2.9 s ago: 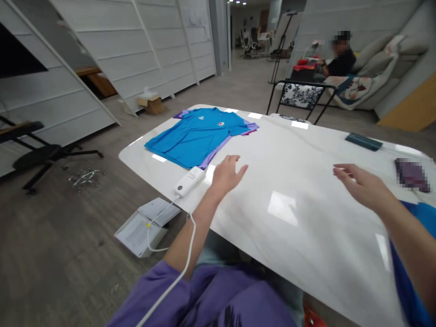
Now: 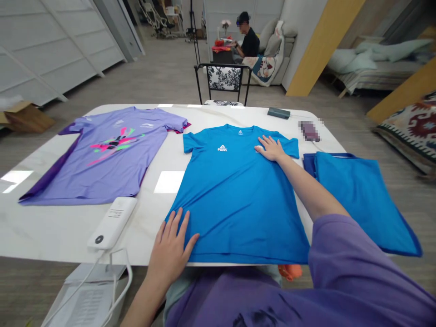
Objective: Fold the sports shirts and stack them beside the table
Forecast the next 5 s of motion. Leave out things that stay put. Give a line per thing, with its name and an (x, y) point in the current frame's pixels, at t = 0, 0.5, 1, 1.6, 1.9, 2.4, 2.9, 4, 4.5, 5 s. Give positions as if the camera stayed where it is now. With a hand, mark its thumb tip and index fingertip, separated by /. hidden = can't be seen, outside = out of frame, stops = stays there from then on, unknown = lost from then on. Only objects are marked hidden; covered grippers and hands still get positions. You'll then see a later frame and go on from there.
bright blue sports shirt: (240, 191) (237, 191) (236, 196) (233, 192) (229, 193) (217, 181) (206, 183) (247, 194) (248, 190) (241, 184)
left hand: (196, 234)/(191, 211) (207, 248)/(206, 222) (175, 246)/(181, 224) (187, 246)/(185, 221) (182, 237)/(182, 215) (188, 237)/(186, 208) (185, 238)/(179, 211) (230, 263)/(240, 257) (223, 230)/(228, 209) (224, 233)/(226, 207)
right hand: (256, 146)/(258, 138) (275, 153)/(286, 143) (281, 251)/(287, 221) (277, 230)/(284, 202) (248, 176)/(249, 160) (218, 134)/(226, 126) (168, 144)/(178, 138) (242, 139)/(247, 134) (223, 126)/(225, 127) (220, 123)/(221, 122)

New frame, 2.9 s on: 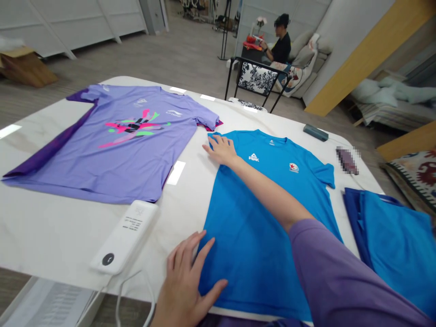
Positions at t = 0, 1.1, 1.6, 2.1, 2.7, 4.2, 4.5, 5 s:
bright blue sports shirt: (266, 218) (293, 228) (292, 225) (285, 218) (296, 219) (293, 225) (295, 229) (284, 224)
left hand: (217, 275)/(215, 240) (275, 324)/(287, 318) (267, 275)/(276, 250) (265, 277)/(272, 245) (269, 291)/(278, 260) outside/(387, 323) outside outside
right hand: (203, 146)/(211, 138) (286, 159)/(290, 153) (266, 138)/(264, 139) (258, 131)/(257, 130) (284, 163)/(288, 157) (337, 160)/(335, 162) (323, 154)/(322, 148) (275, 154)/(275, 146)

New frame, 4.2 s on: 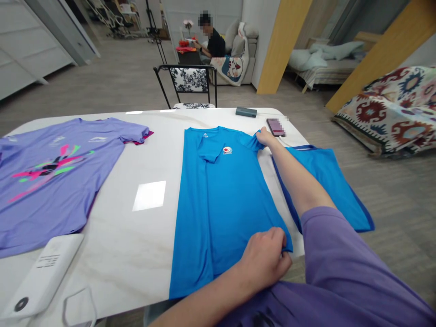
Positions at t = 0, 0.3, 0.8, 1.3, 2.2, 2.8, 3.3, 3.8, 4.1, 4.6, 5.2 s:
bright blue sports shirt: (228, 200) (215, 206) (199, 207) (196, 199) (210, 195) (207, 188) (201, 199) (201, 232) (199, 261) (176, 270) (209, 185)
left hand: (285, 255)/(287, 246) (268, 257)/(281, 256) (231, 284)/(236, 271) (236, 268)/(239, 237) (191, 151)/(189, 152) (194, 152)/(189, 147) (194, 173)/(193, 165) (182, 310)/(192, 284) outside/(185, 323) (164, 207)/(169, 203) (193, 161)/(184, 159)
right hand: (256, 130)/(259, 132) (240, 129)/(241, 125) (200, 144)/(201, 137) (200, 151)/(200, 146) (222, 132)/(221, 129) (213, 129)/(212, 124) (224, 242)/(226, 229) (257, 274)/(245, 263) (267, 304)/(255, 304) (251, 194)/(249, 191) (222, 156)/(230, 154)

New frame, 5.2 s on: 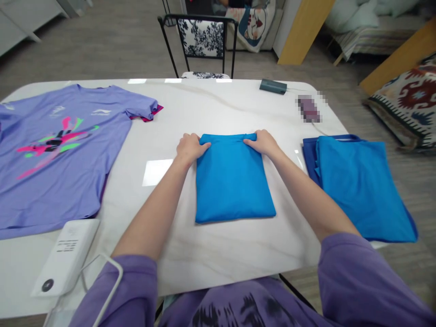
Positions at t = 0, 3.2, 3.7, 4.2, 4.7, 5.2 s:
bright blue sports shirt: (233, 177) (365, 186) stops
lavender printed sports shirt: (53, 153) (60, 150) (174, 174) (242, 191) (241, 192) (228, 178)
left hand: (210, 145)/(200, 142) (21, 203)/(33, 199) (252, 251)/(250, 244) (206, 212)/(201, 191) (209, 127)/(201, 119) (196, 118)/(184, 109)
right hand: (244, 141)/(252, 139) (141, 88)/(142, 87) (244, 110)/(245, 105) (266, 136)/(277, 127) (253, 133)/(263, 120) (260, 109)/(271, 104)

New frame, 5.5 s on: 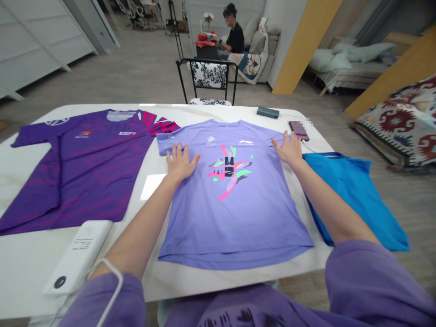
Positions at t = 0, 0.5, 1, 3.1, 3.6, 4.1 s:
lavender printed sports shirt: (230, 183) (231, 188) (231, 193) (239, 193) (250, 198) (239, 193)
left hand: (199, 153)/(186, 144) (180, 258)/(177, 240) (161, 257)/(162, 252) (212, 274)/(225, 264) (224, 238)/(228, 219) (207, 235)/(209, 210)
right hand: (273, 139)/(287, 132) (302, 255)/(298, 235) (316, 246)/(313, 240) (238, 121)/(238, 122) (254, 141)/(251, 131) (214, 130)/(214, 127)

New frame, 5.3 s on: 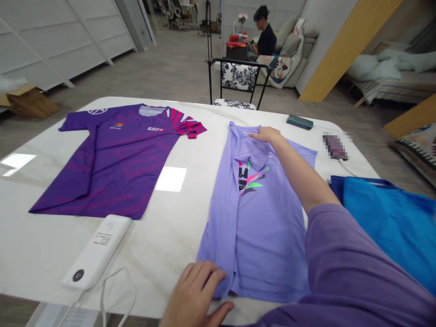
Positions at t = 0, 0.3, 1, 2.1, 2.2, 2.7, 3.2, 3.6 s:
left hand: (225, 296)/(225, 278) (213, 290)/(224, 291) (226, 264)/(235, 238) (236, 299)/(238, 262) (233, 309)/(234, 269) (248, 318)/(248, 276) outside/(328, 306) (316, 310)/(322, 310)
right hand: (249, 138)/(257, 137) (262, 142)/(267, 138) (233, 126)/(238, 127) (245, 183)/(240, 167) (251, 197)/(246, 178) (274, 252)/(271, 221) (313, 164)/(318, 163) (308, 153)/(309, 152)

